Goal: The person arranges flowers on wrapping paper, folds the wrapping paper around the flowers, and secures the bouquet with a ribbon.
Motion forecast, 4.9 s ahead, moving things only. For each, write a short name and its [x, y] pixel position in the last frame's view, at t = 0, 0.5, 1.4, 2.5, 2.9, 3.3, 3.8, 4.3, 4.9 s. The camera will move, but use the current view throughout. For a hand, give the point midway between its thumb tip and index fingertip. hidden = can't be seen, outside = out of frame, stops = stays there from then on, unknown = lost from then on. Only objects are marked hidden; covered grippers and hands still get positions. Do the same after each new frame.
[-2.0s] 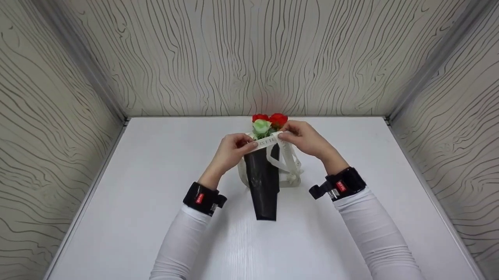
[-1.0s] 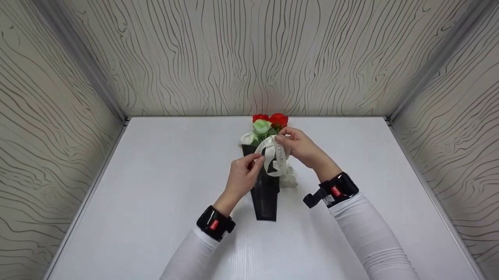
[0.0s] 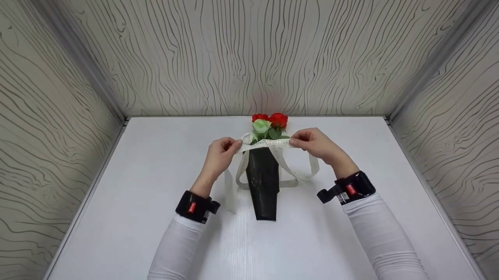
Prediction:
cream printed ribbon: [267, 144] [265, 147] [262, 174] [263, 180] stops
left hand: [246, 151] [224, 152] [182, 166] [190, 174] [231, 184] [229, 194] [227, 186] [222, 184] [212, 188]
right hand: [296, 149] [317, 148] [343, 169] [335, 178] [305, 186] [306, 187] [309, 182] [314, 185] [324, 189]

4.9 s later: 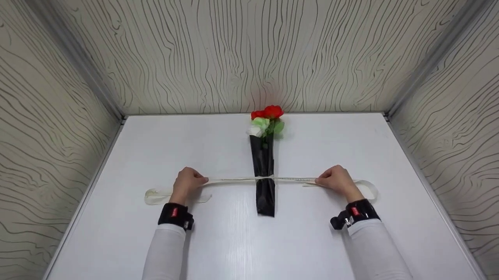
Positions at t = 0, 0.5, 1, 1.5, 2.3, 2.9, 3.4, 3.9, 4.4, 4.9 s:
cream printed ribbon: [264, 178] [266, 178] [265, 178] [264, 188] [267, 192] stops
rose bouquet in black wrapping paper: [264, 159] [266, 160] [265, 160] [265, 169] stops
left hand: [211, 186] [209, 188] [207, 190] [204, 202] [209, 191] [225, 198] [237, 211] [251, 195] [262, 176] [265, 168]
right hand: [324, 186] [335, 183] [334, 184] [335, 192] [335, 190] [329, 191] stops

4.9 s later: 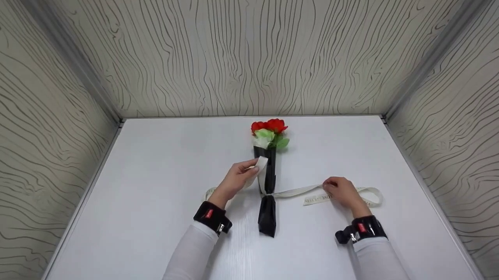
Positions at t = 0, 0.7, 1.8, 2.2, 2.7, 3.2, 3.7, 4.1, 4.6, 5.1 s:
cream printed ribbon: [267, 194] [268, 194] [268, 194] [267, 194] [267, 194] [267, 194] [267, 191] [265, 182] stops
left hand: [266, 171] [263, 173] [264, 180] [265, 180] [265, 183] [265, 186] [263, 179] [257, 173] [232, 169] [207, 178]
right hand: [329, 192] [355, 198] [347, 194] [341, 172] [286, 150] [254, 159] [262, 168] [271, 174] [283, 168] [288, 167]

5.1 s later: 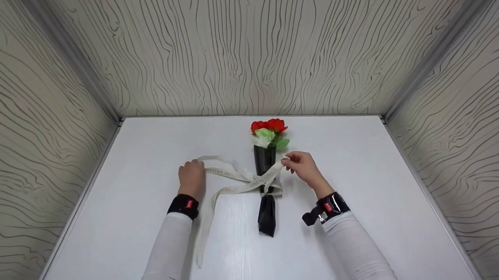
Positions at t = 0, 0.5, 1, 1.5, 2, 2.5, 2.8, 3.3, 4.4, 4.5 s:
cream printed ribbon: [262, 183] [262, 184] [261, 185] [265, 184] [261, 183] [262, 183] [266, 188] [266, 190] [272, 197] [271, 197]
left hand: [207, 177] [177, 180] [210, 175] [265, 201] [290, 204] [292, 208] [263, 193] [257, 208] [277, 186] [273, 178]

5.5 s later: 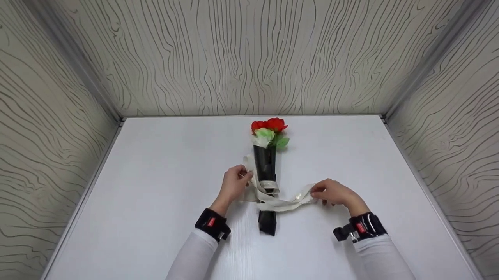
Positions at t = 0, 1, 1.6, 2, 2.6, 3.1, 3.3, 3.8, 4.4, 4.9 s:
cream printed ribbon: [268, 196] [268, 191] [268, 190] [266, 189] [267, 187] stops
left hand: [257, 181] [257, 181] [257, 182] [257, 183] [263, 193] [271, 207] [276, 213] [277, 220] [270, 182] [267, 183]
right hand: [317, 201] [287, 196] [283, 202] [277, 194] [280, 195] [281, 190] stops

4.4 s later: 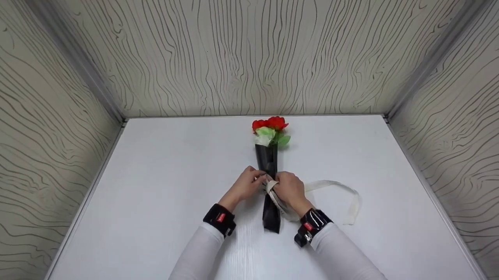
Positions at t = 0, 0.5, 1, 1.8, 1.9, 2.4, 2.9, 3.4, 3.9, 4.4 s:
cream printed ribbon: [271, 186] [272, 186] [272, 188] [274, 188] [274, 186] [271, 182] [272, 179] stops
rose bouquet in black wrapping paper: [269, 170] [269, 170] [269, 170] [269, 170] [269, 170] [270, 168] [270, 163] [270, 161] stops
left hand: [272, 182] [269, 183] [266, 183] [256, 179] [254, 178] [247, 176] [239, 176] [234, 178] stops
right hand: [281, 189] [285, 188] [301, 216] [306, 179] [306, 176] [309, 170] [314, 172] [316, 175] [319, 172] [311, 172]

